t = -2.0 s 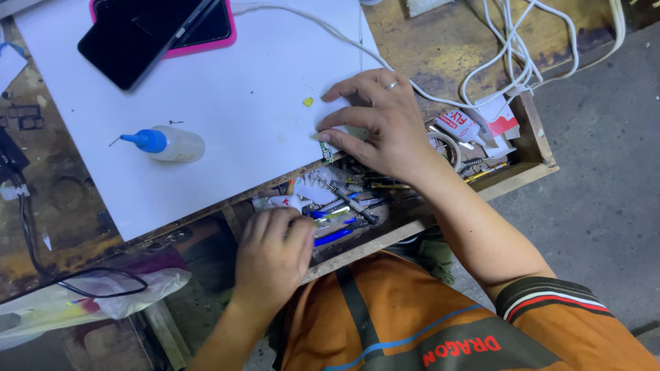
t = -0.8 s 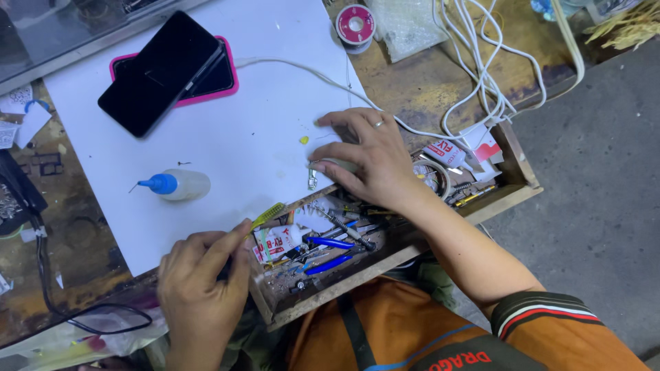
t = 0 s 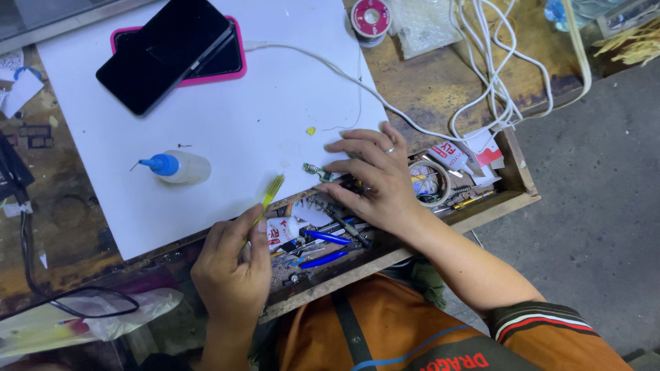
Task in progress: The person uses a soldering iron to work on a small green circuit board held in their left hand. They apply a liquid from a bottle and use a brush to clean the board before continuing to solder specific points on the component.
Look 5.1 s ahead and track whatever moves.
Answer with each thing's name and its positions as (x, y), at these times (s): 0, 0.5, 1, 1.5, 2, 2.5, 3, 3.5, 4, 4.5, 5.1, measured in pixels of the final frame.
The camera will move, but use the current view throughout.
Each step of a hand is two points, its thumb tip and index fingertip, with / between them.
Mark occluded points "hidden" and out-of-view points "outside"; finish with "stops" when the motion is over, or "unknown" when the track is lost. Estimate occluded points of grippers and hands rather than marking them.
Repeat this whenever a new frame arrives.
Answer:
yellow cleaning brush: (264, 204) (277, 178) (278, 180) (276, 180) (287, 180) (244, 209) (153, 211) (203, 209) (231, 254) (238, 244) (239, 243)
squeeze bottle with blue cap: (179, 167) (179, 167) (179, 167) (179, 167) (179, 167) (179, 167) (179, 167) (206, 188) (263, 234) (267, 229) (268, 228)
left hand: (259, 224)/(255, 206) (279, 204)/(277, 184) (281, 204)/(279, 188) (282, 208)/(281, 192) (288, 207)/(289, 189) (236, 224)/(223, 206) (205, 189)/(119, 183) (227, 191)/(195, 165) (258, 245)/(251, 222) (262, 234)/(262, 220) (262, 231)/(262, 220)

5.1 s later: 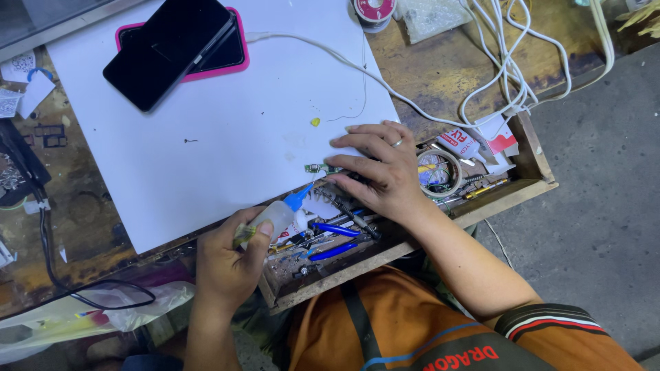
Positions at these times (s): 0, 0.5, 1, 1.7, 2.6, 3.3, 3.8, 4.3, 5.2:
yellow cleaning brush: (244, 235) (238, 236) (191, 241) (187, 223) (300, 181) (295, 172) (319, 182) (306, 173) (302, 174)
squeeze bottle with blue cap: (273, 220) (268, 219) (231, 211) (180, 201) stops
left hand: (267, 223)/(268, 212) (261, 222)/(262, 210) (232, 228)/(224, 198) (212, 204)/(161, 201) (293, 210)/(291, 184) (294, 204)/(296, 180) (302, 207)/(303, 182) stops

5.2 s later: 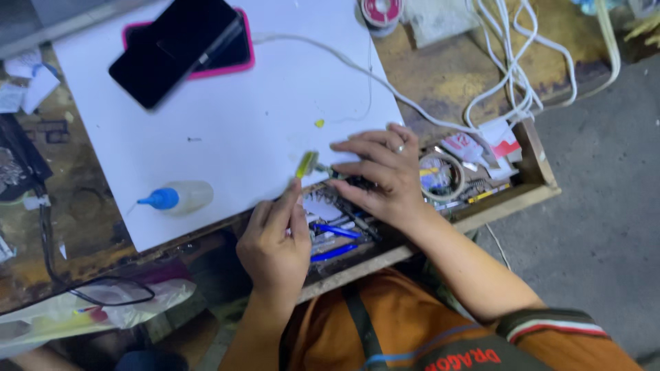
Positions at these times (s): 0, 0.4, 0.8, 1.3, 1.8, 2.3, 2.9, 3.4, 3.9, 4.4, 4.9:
yellow cleaning brush: (301, 173) (302, 178) (296, 174) (295, 173) (313, 176) (275, 181) (298, 190) (286, 207) (283, 218) (278, 242) (294, 242)
left hand: (302, 207)/(302, 182) (301, 209)/(302, 184) (296, 206)/(295, 183) (297, 207)/(295, 184) (303, 207)/(304, 182) (270, 191)/(267, 175) (288, 197)/(282, 189) (280, 207)/(275, 201) (268, 230)/(262, 219) (267, 253)/(261, 241) (295, 246)/(289, 238)

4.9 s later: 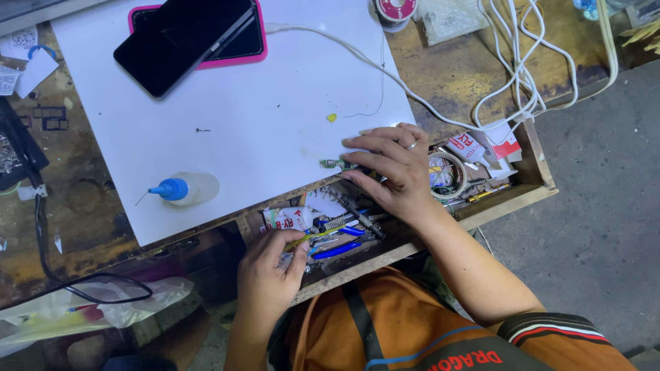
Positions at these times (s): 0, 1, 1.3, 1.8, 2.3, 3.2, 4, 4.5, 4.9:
yellow cleaning brush: (303, 240) (307, 232) (308, 229) (310, 227) (307, 241) stops
squeeze bottle with blue cap: (189, 189) (189, 189) (189, 189) (189, 189) (189, 189) (155, 152) (159, 156) stops
small green circuit board: (334, 164) (343, 167) (343, 167) (341, 165) (341, 168) (346, 171) stops
left hand: (305, 243)/(299, 236) (307, 236)/(301, 230) (307, 233)/(301, 227) (308, 235)/(302, 227) (266, 241)/(247, 235) (190, 164)/(111, 145) outside outside (85, 331)/(102, 324)
right hand: (345, 176)/(348, 158) (349, 179)/(355, 160) (349, 178)/(356, 159) (350, 177)/(354, 158) (349, 180)/(354, 161) (354, 182)/(359, 164) stops

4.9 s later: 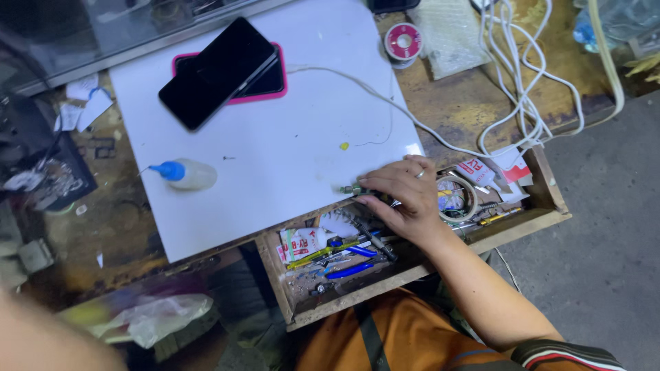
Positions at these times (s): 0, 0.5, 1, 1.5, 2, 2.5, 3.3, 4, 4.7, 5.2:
small green circuit board: (353, 190) (354, 187) (357, 194) (356, 192) (347, 191) (342, 195) stops
teal-handled soldering iron: hidden hidden hidden (191, 240) (224, 231) (238, 245) (248, 256) (249, 250) stops
left hand: (113, 338)/(127, 332) (118, 336)/(137, 330) (41, 321)/(78, 311) (147, 247)/(169, 242) (194, 234)/(198, 230) (212, 245)/(216, 240) (224, 255)/(224, 251) (228, 246)/(223, 245) (227, 249)/(223, 248) (222, 247)/(222, 245)
right hand: (361, 196)/(366, 181) (363, 197)/(367, 180) (366, 202)/(371, 186) (364, 202)/(368, 187) (359, 206)/(359, 184) (351, 208)/(351, 187) stops

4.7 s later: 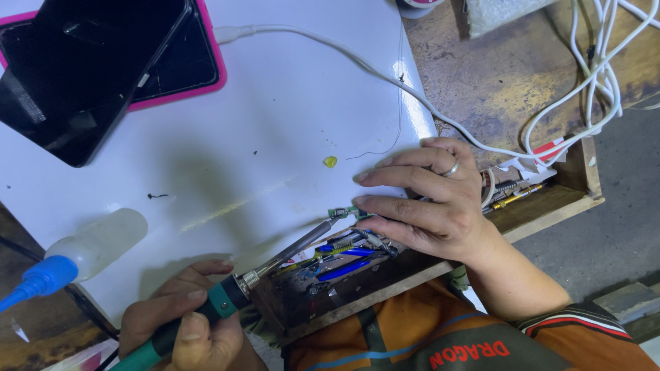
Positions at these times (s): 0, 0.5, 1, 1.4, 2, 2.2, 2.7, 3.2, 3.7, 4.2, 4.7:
teal-handled soldering iron: (226, 297) (226, 298) (226, 296) (226, 299) (229, 297) (226, 296) (232, 292) (225, 303) (208, 279) (223, 298) (227, 297)
left hand: (194, 305)/(187, 297) (186, 311)/(184, 296) (187, 309)/(185, 294) (196, 307)/(191, 300) (195, 305)/(190, 293) (192, 306)/(190, 294) (197, 301)/(191, 291) (188, 314)/(184, 298) (202, 308)/(171, 286) (185, 308)/(175, 295) (190, 305)/(183, 295)

